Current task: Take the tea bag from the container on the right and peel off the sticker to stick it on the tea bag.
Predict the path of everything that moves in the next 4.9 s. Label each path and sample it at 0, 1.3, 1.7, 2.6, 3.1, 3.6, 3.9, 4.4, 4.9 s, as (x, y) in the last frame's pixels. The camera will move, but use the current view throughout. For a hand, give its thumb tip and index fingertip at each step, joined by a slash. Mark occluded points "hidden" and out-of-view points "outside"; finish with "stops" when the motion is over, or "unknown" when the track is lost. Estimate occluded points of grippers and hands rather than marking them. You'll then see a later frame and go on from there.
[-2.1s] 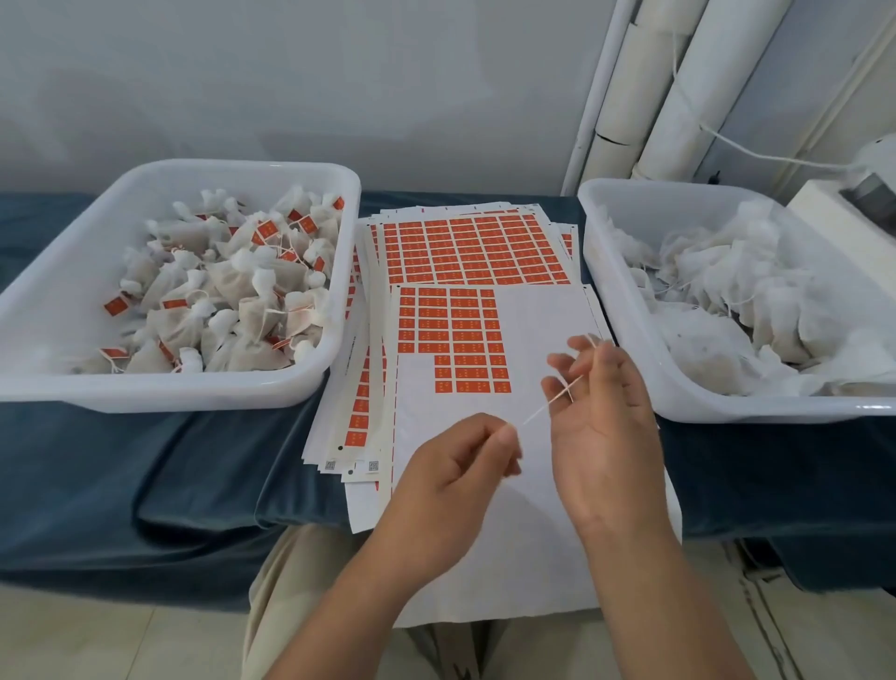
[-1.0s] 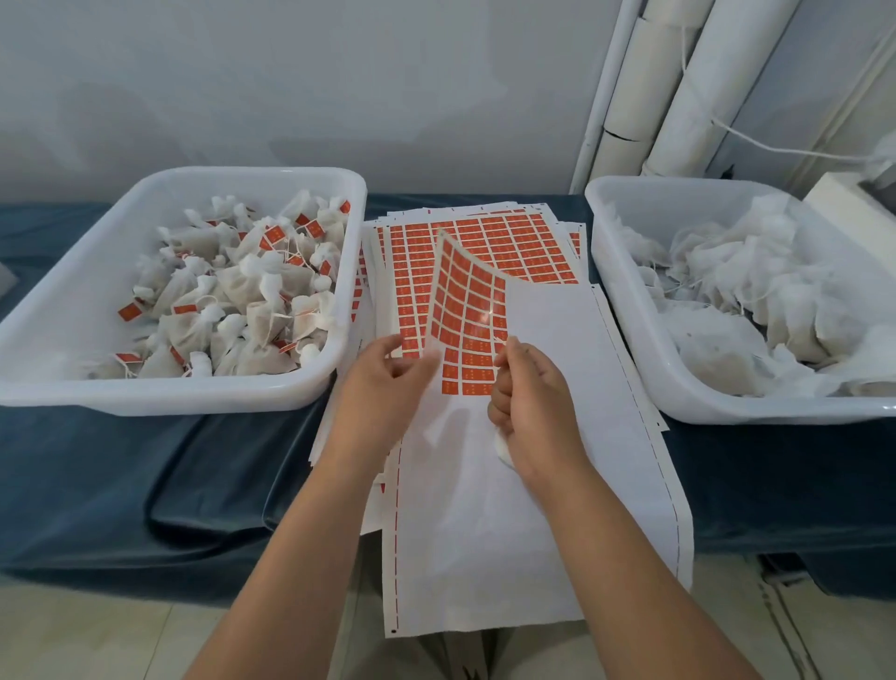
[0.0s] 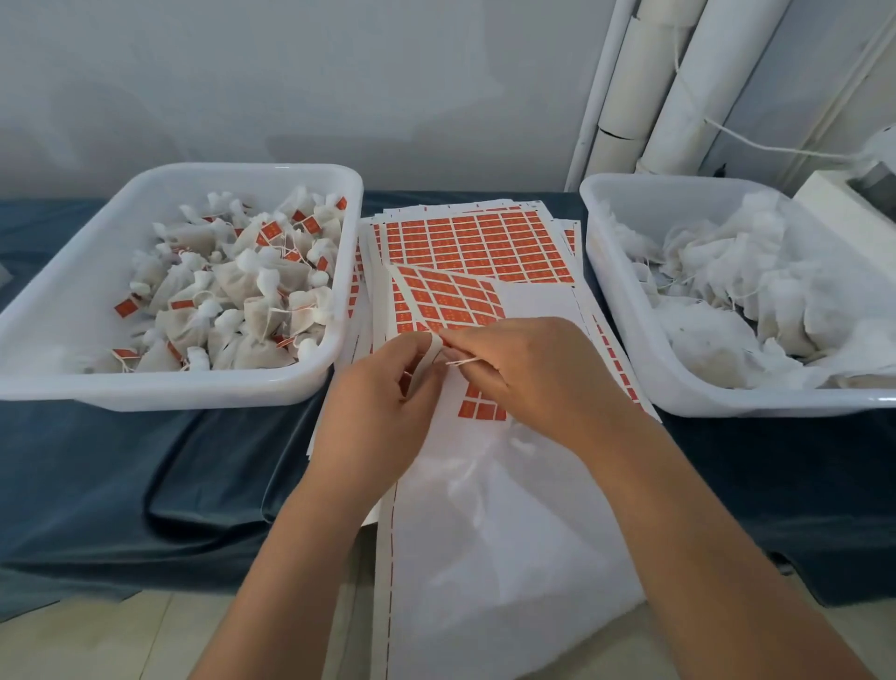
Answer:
white tea bag with string: hidden (533, 439) (499, 468) (522, 476) (499, 487) (469, 494) (460, 478) (454, 493) (448, 495)
small orange sticker: (428, 351) (525, 321) (485, 349) (515, 398) (518, 406) (490, 396) (499, 397) (500, 420) (500, 420)
left hand: (443, 358)/(443, 360) (416, 361)/(397, 338) (489, 352)/(505, 363) (499, 398)/(526, 400) (510, 396)/(543, 427) (500, 393)/(514, 410) (458, 374)/(491, 396) (493, 397)/(495, 421) (496, 404)/(497, 422)
right hand: (450, 364)/(444, 326) (543, 320)/(548, 355) (506, 343)/(497, 366) (512, 348)/(466, 346) (513, 350)/(475, 356) (522, 364)/(492, 379) (525, 366)/(498, 389) (511, 370)/(491, 407) (509, 373)/(478, 392)

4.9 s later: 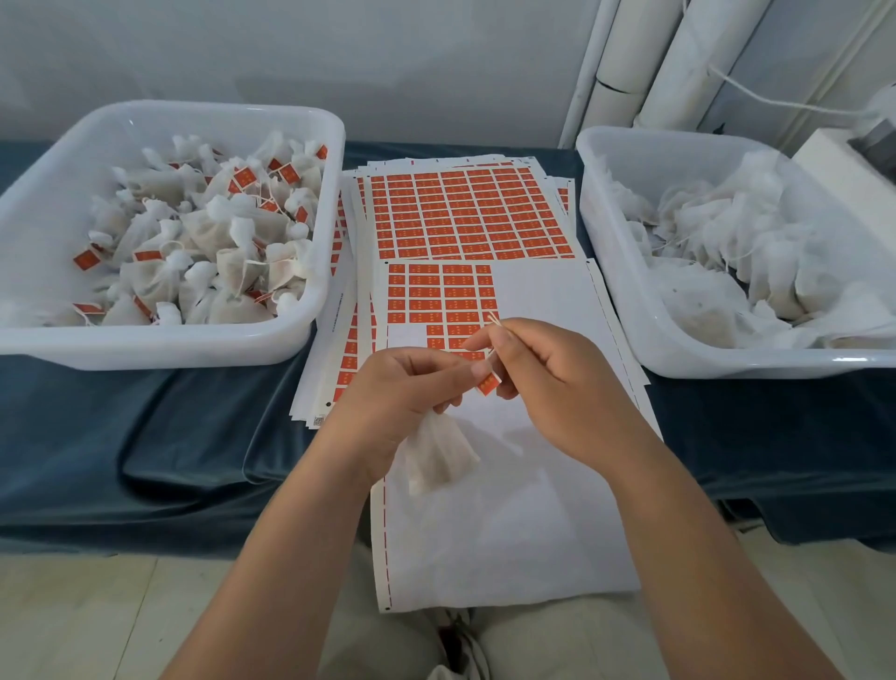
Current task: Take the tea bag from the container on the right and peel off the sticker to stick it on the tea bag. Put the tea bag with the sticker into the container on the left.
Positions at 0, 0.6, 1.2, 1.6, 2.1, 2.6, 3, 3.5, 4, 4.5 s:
white tea bag with string: (437, 451) (447, 453) (452, 454) (300, 205) (242, 170) (194, 141) stops
white tea bag with string: hidden hidden hidden hidden hidden hidden (681, 283) (697, 290) (734, 266) (524, 340)
small orange sticker: (490, 377) (480, 355) (481, 360) (319, 90) hidden hidden hidden hidden hidden hidden
left hand: (488, 359)/(487, 379) (468, 348)/(480, 353) (468, 340)/(479, 351) (295, 75)/(311, 89) (214, 160)/(211, 177) (485, 306)/(476, 334) (483, 339)/(485, 369) (474, 341)/(476, 371) (490, 337)/(489, 361) (563, 366)/(556, 294)
right hand: (501, 328)/(468, 348) (474, 352)/(466, 379) (494, 350)/(476, 378) (502, 344)/(469, 369) (491, 353)/(473, 378) (499, 312)/(486, 333) (689, 294)/(703, 303) (706, 284)/(711, 270) (730, 228)/(742, 266) (539, 318)/(510, 327)

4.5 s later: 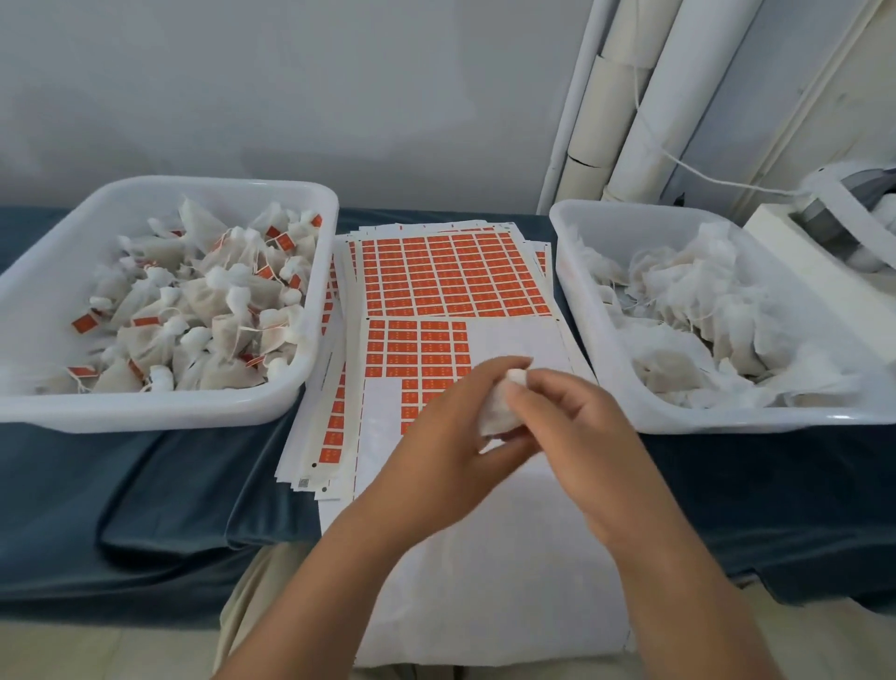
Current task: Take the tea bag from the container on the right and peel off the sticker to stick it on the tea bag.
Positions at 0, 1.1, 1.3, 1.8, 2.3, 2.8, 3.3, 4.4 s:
sheet of orange stickers: (490, 484) (490, 484) (490, 484) (490, 484) (481, 471) (484, 468) (484, 501) (480, 516)
white tea bag with string: (500, 407) (445, 502) (441, 493) (460, 496) (510, 512) (506, 484) hidden (486, 488)
small orange sticker: hidden hidden hidden hidden hidden hidden (397, 388) (450, 374)
left hand: (537, 430)/(529, 362) (483, 434)/(485, 461) (488, 454)/(485, 485) (445, 428)/(469, 460) (370, 354)/(371, 354) (392, 370)/(397, 359) (408, 411)/(410, 397) (444, 378)/(459, 389)
right hand: (512, 388)/(486, 394) (482, 450)/(494, 489) (490, 466)/(506, 494) (535, 394)/(546, 438) (550, 399)/(552, 435) (454, 358)/(443, 367) (411, 419)/(402, 380) (476, 366)/(459, 371)

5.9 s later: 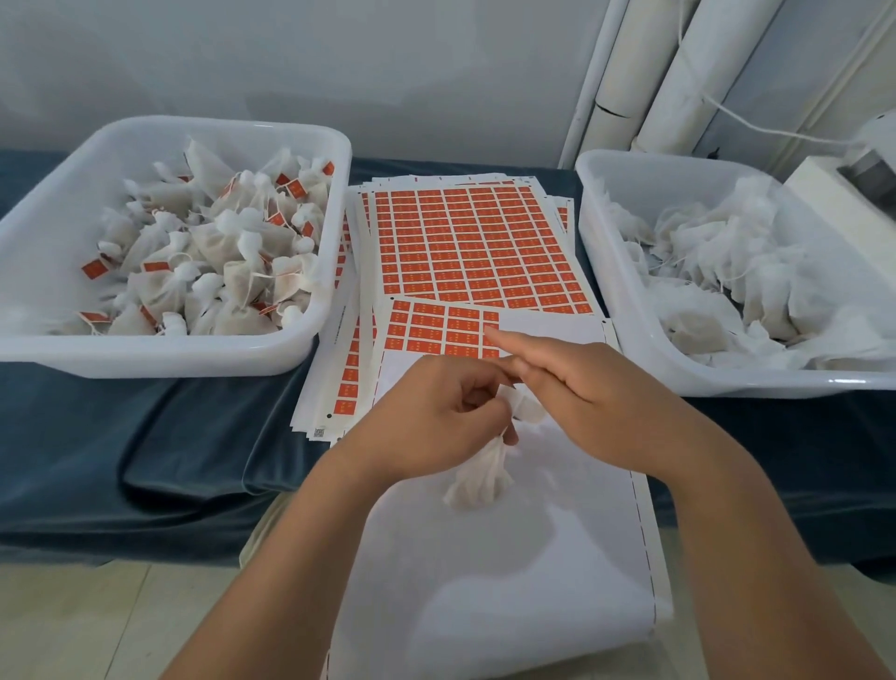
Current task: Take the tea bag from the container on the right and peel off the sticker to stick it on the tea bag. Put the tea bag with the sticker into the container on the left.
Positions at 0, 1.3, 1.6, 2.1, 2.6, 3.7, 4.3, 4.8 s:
white tea bag with string: (480, 474) (445, 478) (441, 483) (450, 460) (449, 459) hidden hidden hidden
white tea bag with string: hidden hidden hidden hidden (690, 325) (690, 325) (689, 336) (709, 282)
small orange sticker: (521, 402) (503, 412) (507, 420) (490, 379) (493, 384) hidden hidden hidden
left hand: (499, 400)/(517, 418) (514, 394)/(505, 417) (513, 416)/(506, 424) (486, 374)/(492, 368) (481, 375)/(495, 387) (216, 152)/(233, 172) (474, 367)/(474, 390) (474, 361)/(473, 385)
right hand: (516, 363)/(482, 323) (506, 366)/(467, 331) (503, 373)/(465, 338) (486, 379)/(487, 407) (493, 386)/(492, 418) (484, 363)/(471, 386) (672, 320)/(696, 334) (727, 277)/(721, 280)

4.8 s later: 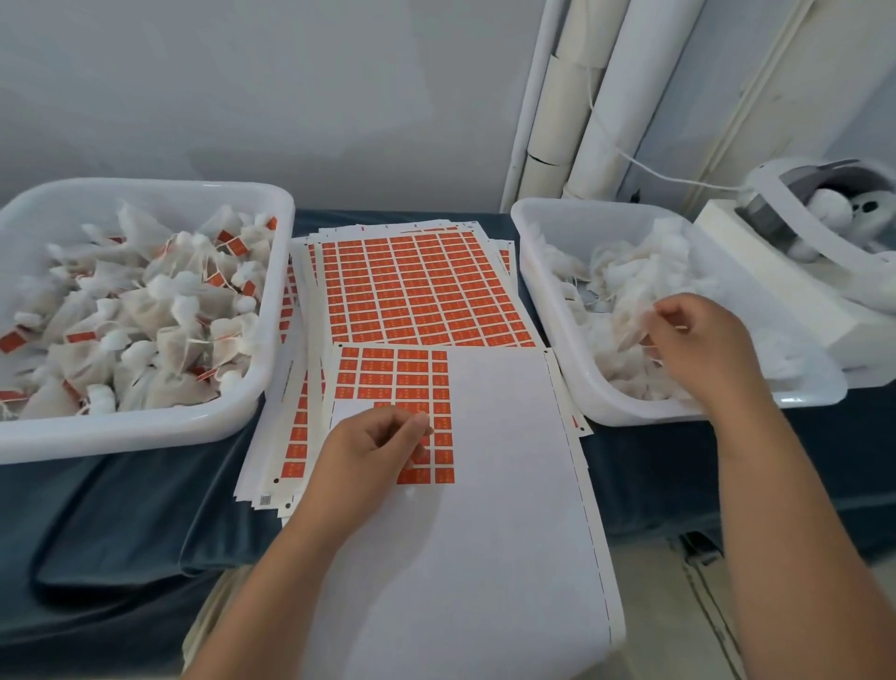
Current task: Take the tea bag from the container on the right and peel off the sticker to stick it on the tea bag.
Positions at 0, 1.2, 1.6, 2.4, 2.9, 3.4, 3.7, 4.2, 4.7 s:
sheet of orange stickers: (459, 502) (459, 502) (459, 502) (459, 502) (459, 502) (452, 504) (452, 533) (457, 548) (463, 557)
white tea bag with string: (634, 320) (418, 427) (423, 442) (442, 500) (473, 510) hidden hidden hidden hidden
small orange sticker: hidden hidden hidden hidden (342, 392) (373, 376) (368, 394) (373, 421) (375, 430)
left hand: (421, 413)/(423, 435) (433, 402)/(418, 387) (434, 417)/(420, 398) (383, 409)/(415, 425) (318, 356)/(332, 375) (353, 390)/(362, 397) (365, 419)/(374, 415) (378, 443)/(386, 426) (373, 452)/(385, 433)
right hand: (649, 314)/(644, 317) (479, 409)/(453, 416) (471, 421)/(461, 446) (490, 403)/(492, 441) (499, 415)/(518, 438) (402, 390)/(406, 362) (380, 422)/(372, 381) (386, 437)/(387, 408) (385, 433)/(386, 424)

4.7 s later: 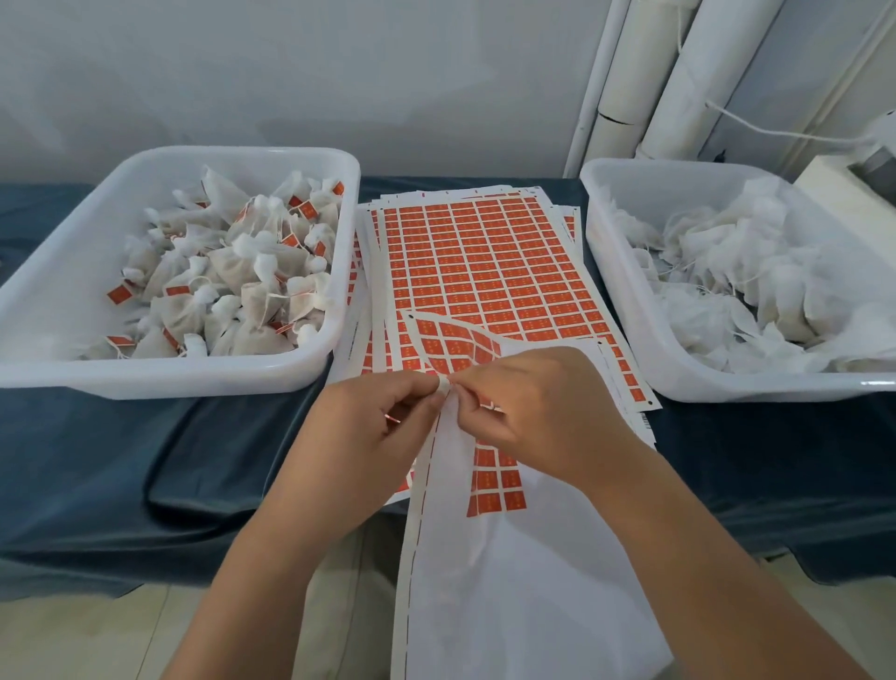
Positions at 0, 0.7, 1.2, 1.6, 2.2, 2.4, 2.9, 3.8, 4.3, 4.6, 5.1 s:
white tea bag with string: hidden (505, 479) (515, 479) (514, 486) (507, 480) (500, 482) (488, 469) (507, 480) (502, 489) (498, 485) (498, 480)
small orange sticker: (444, 384) (492, 361) (451, 361) (504, 384) (539, 410) (537, 414) (522, 405) (523, 413) (530, 425) stops
left hand: (446, 402)/(455, 387) (465, 363)/(487, 372) (427, 361)/(441, 366) (486, 378)/(494, 386) (510, 401)/(530, 419) (507, 402)/(525, 427) (518, 403)/(518, 411) (501, 382)/(521, 394) (533, 407)/(535, 428) (532, 397)/(537, 423) (516, 398)/(529, 420)
right hand: (452, 389)/(453, 381) (521, 351)/(501, 365) (516, 384)/(508, 351) (533, 396)/(531, 344) (538, 364)/(525, 329) (535, 366)/(522, 332) (542, 365)/(536, 332) (539, 361)/(519, 344) (528, 368)/(518, 357) (530, 366)/(523, 357) (527, 366)/(522, 349)

